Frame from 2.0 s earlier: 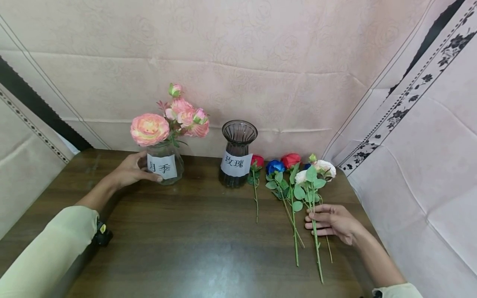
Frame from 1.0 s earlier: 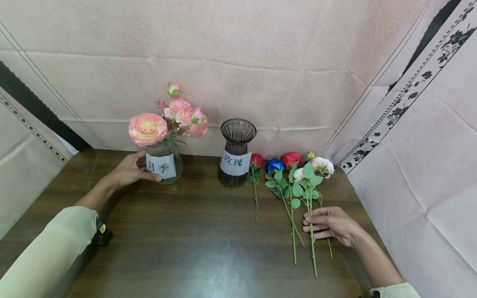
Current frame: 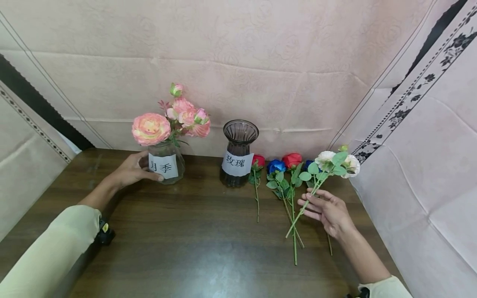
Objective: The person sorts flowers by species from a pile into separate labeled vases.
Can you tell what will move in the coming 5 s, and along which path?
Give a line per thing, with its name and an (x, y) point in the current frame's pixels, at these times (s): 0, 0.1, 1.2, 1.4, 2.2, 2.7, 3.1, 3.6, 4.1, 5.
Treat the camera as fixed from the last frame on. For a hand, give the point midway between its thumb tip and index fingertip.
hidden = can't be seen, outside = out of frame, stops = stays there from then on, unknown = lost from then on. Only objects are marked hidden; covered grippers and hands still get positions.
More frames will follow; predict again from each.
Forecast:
cream-white flower sprig: (319, 181) (319, 181) (313, 173) (308, 171) (291, 161) (284, 156) (274, 150) (254, 137) (243, 122) (211, 122)
right hand: (306, 192) (305, 190) (281, 175) (277, 172) (257, 163) (246, 156) (235, 149) (214, 135) (204, 122) (175, 127)

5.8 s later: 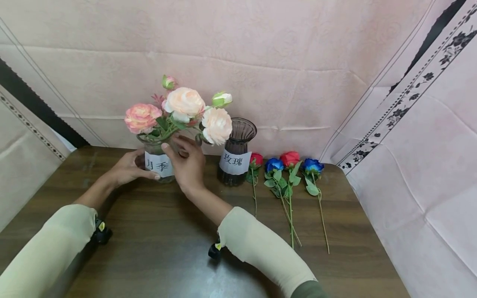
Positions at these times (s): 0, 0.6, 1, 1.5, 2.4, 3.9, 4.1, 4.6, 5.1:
left hand: (157, 164) (157, 163) (157, 163) (156, 161) (139, 174) (196, 176) (202, 174) (213, 168) (223, 162)
right hand: (164, 139) (164, 138) (171, 159) (192, 177) (256, 172) (297, 178) (302, 180) (313, 186) (320, 192)

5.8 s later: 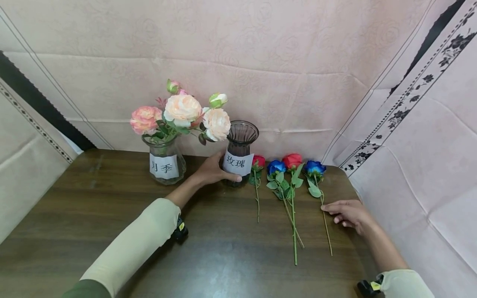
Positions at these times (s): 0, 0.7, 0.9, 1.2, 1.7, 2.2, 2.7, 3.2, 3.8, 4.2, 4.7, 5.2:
blue rose: (322, 197) (323, 194) (321, 194) (319, 193) (317, 190) (326, 182) (331, 173) (331, 164) (331, 152) (332, 142) (323, 130) (310, 128)
right hand: (320, 209) (321, 205) (318, 205) (313, 203) (309, 199) (313, 188) (315, 174) (312, 162) (313, 149) (311, 138) (305, 128) (289, 124)

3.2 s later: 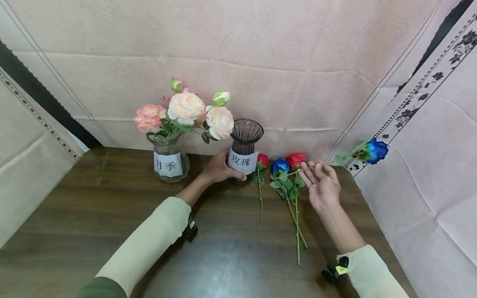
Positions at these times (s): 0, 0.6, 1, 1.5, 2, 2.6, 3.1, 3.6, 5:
blue rose: (335, 164) (336, 151) (337, 141) (328, 129) (315, 127) (302, 121) (277, 124) stops
right hand: (316, 161) (317, 148) (315, 137) (310, 127) (293, 123) (274, 121) (263, 132) (273, 151) (258, 194)

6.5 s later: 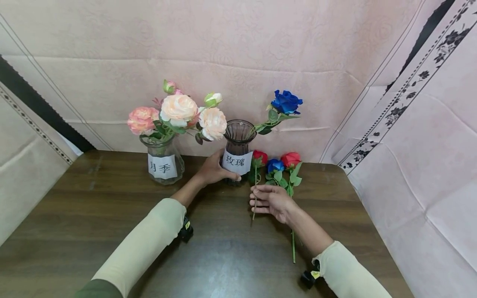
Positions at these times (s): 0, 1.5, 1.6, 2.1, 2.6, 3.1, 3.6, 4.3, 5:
short-stemmed red rose: (256, 180) (304, 120) (303, 116) (295, 106) (294, 106) (290, 116) (275, 123) (248, 136) (238, 141)
right hand: (250, 190) (281, 129) (280, 126) (273, 117) (269, 117) (262, 125) (249, 130) (252, 146) (269, 160)

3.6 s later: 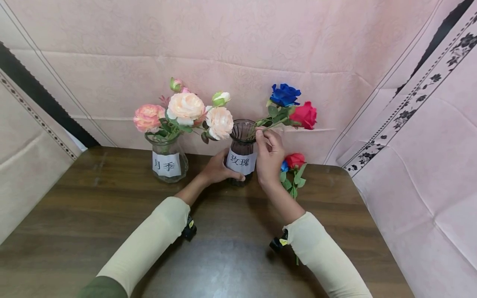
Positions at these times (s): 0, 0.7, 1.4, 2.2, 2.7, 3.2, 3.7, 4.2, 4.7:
short-stemmed red rose: (281, 123) (254, 136) (242, 141) stops
blue rose: (286, 182) (286, 182) (286, 182) (286, 182) (286, 182) (286, 182) (283, 196) stops
right hand: (255, 130) (257, 146) (274, 160) (291, 175) (295, 194) (286, 203) (281, 204) (281, 203) (278, 209)

